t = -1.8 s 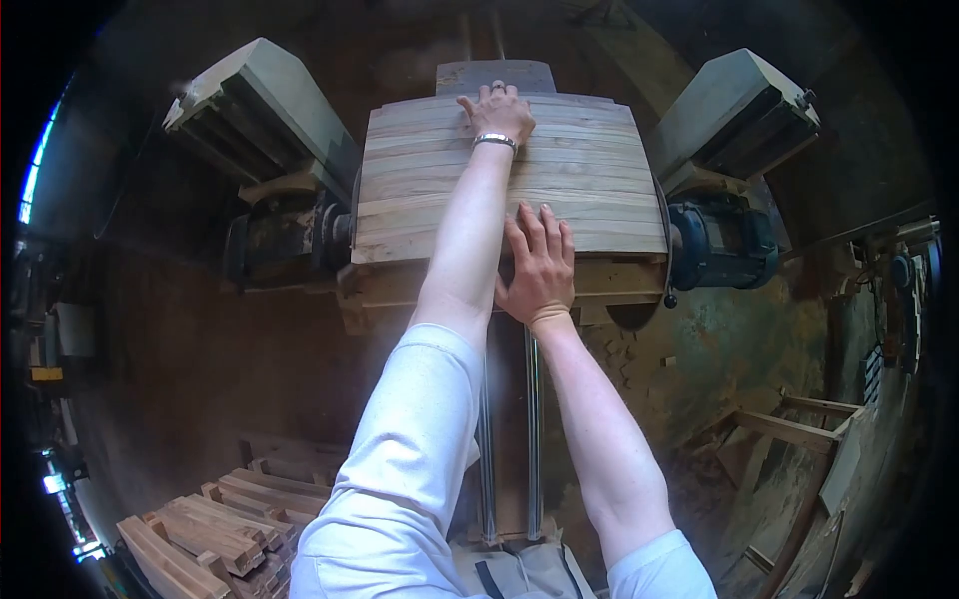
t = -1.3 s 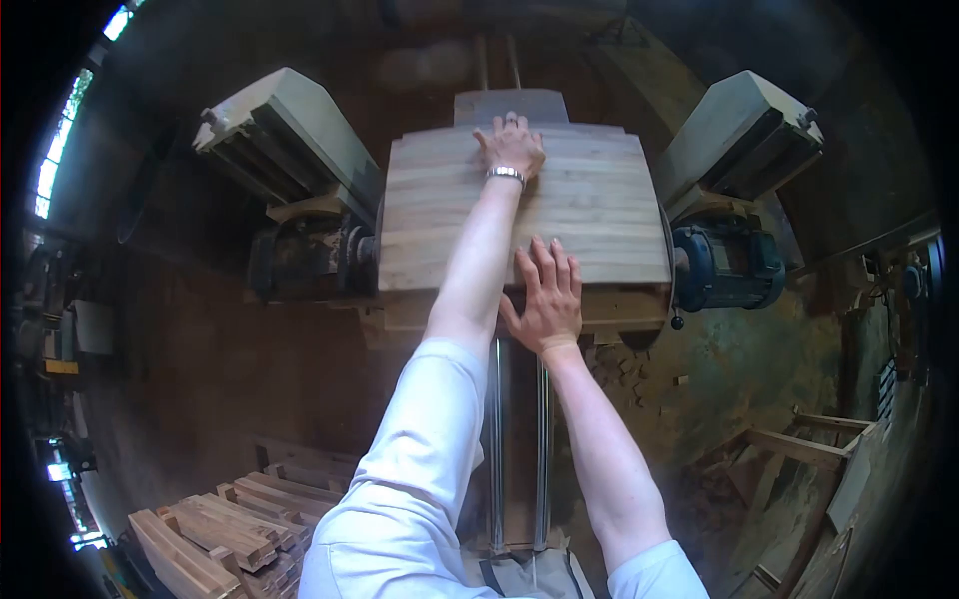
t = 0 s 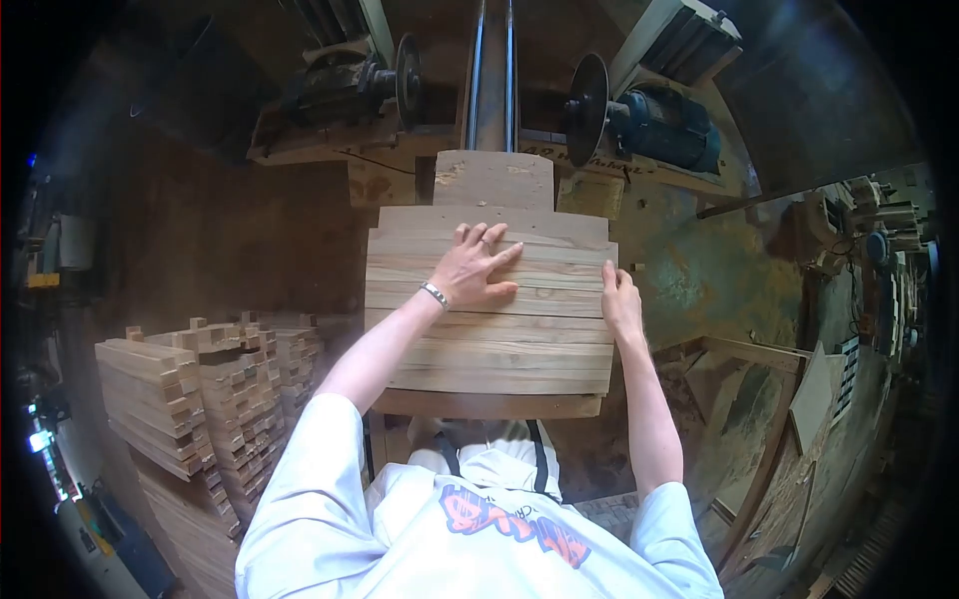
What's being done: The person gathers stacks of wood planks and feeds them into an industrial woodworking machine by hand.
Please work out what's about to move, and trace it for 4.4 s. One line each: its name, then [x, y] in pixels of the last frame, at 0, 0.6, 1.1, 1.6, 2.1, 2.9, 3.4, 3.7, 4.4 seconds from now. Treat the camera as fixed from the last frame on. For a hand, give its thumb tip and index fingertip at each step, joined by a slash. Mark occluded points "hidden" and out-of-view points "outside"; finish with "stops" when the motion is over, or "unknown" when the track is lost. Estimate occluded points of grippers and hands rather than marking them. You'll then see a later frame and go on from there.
bundle of trimmed wood planks: [491, 282] [507, 245] [433, 489] outside outside [618, 595] [611, 576] [614, 570] [639, 577]
bundle of trimmed wood planks: [489, 355] [479, 354] [485, 312] [447, 352] [364, 527] [458, 569] [482, 536] [488, 548] [550, 540]
left hand: [514, 286]/[519, 245] [474, 291]/[513, 213] [451, 504]/[429, 416] outside outside [613, 576]/[628, 570] [596, 560]/[613, 567] [593, 560]/[612, 562] [629, 568]/[645, 563]
right hand: [605, 265]/[625, 270] [504, 391]/[508, 318] [519, 381]/[483, 316] [519, 508]/[469, 470] outside outside [535, 584]/[528, 567] [545, 591]/[538, 575] [607, 564]/[597, 558]

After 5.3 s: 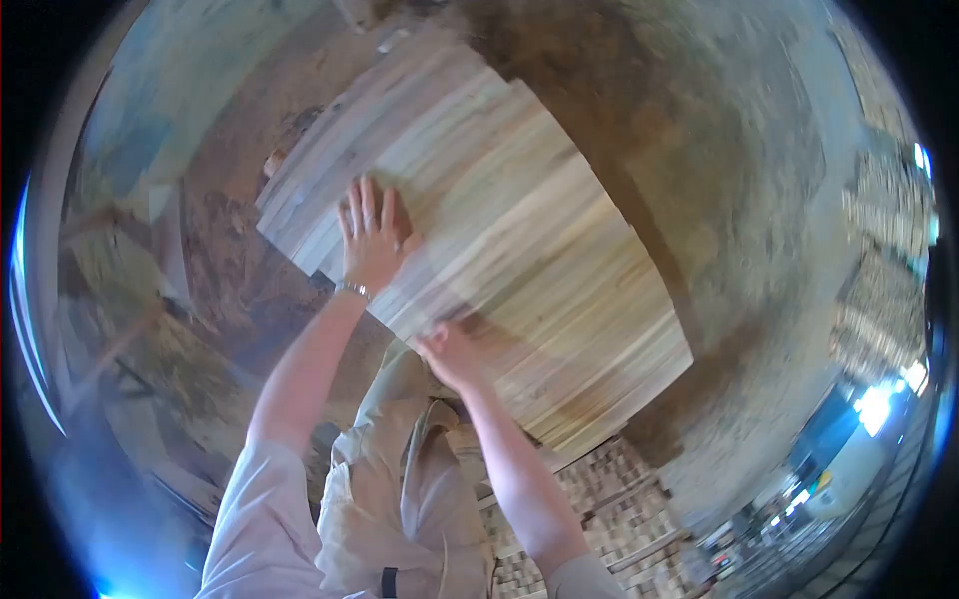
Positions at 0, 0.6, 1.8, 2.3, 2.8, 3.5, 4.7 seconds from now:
bundle of trimmed wood planks: [393, 187] [480, 253] hidden hidden hidden hidden hidden
left hand: [416, 233]/[387, 186] [392, 459]/[379, 434] outside outside outside outside outside
right hand: [414, 341]/[432, 341] [483, 559]/[477, 551] outside outside outside outside outside

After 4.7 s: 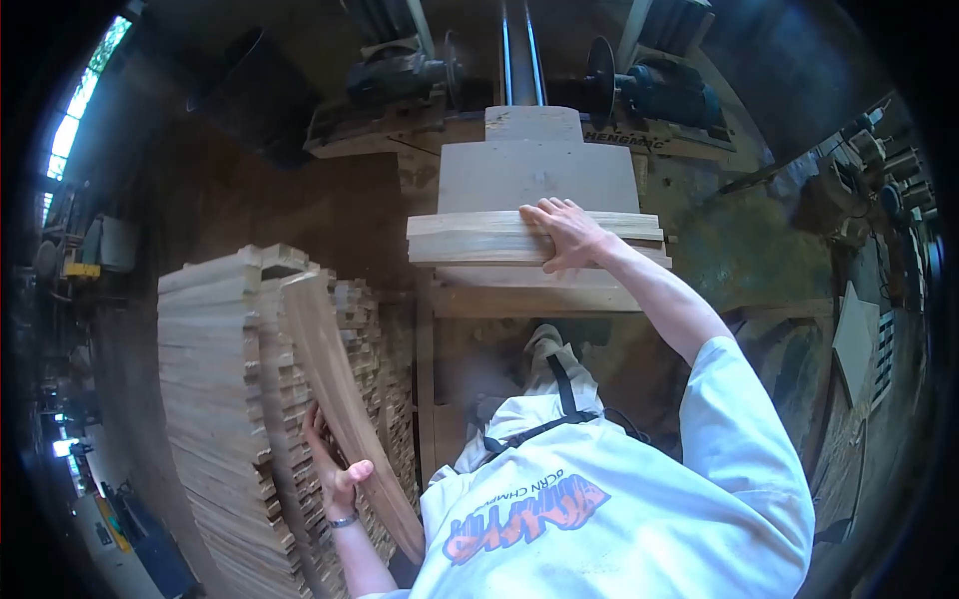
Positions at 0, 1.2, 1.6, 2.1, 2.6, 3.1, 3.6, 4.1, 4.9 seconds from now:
bundle of uneven wood planks: [346, 412] [551, 240] [542, 245] [538, 251] [544, 252] [544, 248] [540, 252] stops
bundle of uneven wood planks: [536, 240] [557, 189] stops
left hand: [369, 463]/[313, 401] [455, 220]/[444, 210] [443, 259]/[442, 262] [426, 264]/[424, 263] [427, 260]/[430, 260] [425, 231]/[432, 242] [433, 252]/[428, 251] [427, 232]/[436, 238] [430, 222]/[430, 226]
right hand: [550, 265]/[525, 209] [658, 264]/[660, 272] [659, 259]/[656, 267] [648, 262]/[646, 269] [652, 262]/[652, 271] [652, 240]/[656, 260] [648, 243]/[655, 261] [653, 234]/[654, 257] [646, 229]/[647, 244]

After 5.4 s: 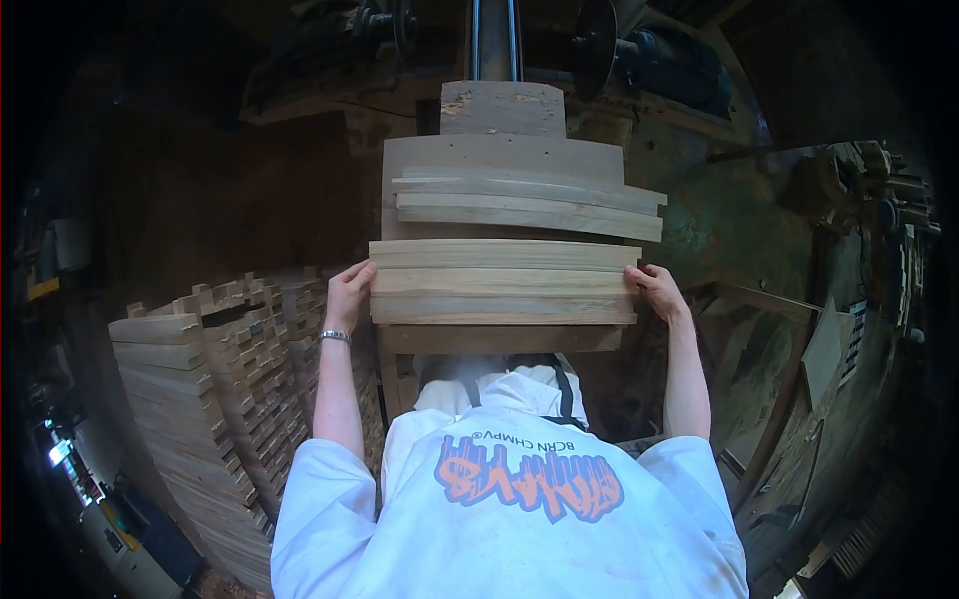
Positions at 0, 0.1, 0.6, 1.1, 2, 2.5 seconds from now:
bundle of uneven wood planks: [527, 208] [527, 208] [527, 208] [510, 210] [505, 226] [506, 226]
left hand: [370, 265]/[374, 260] [370, 267]/[374, 261] [367, 306]/[374, 298] [370, 213]/[373, 213] [369, 236]/[371, 234] [367, 218]/[373, 215]
right hand: [627, 269]/[625, 270] [627, 269]/[624, 271] [631, 287]/[624, 283] [629, 221]/[630, 231] [625, 231]/[628, 240] [627, 241]/[623, 237]

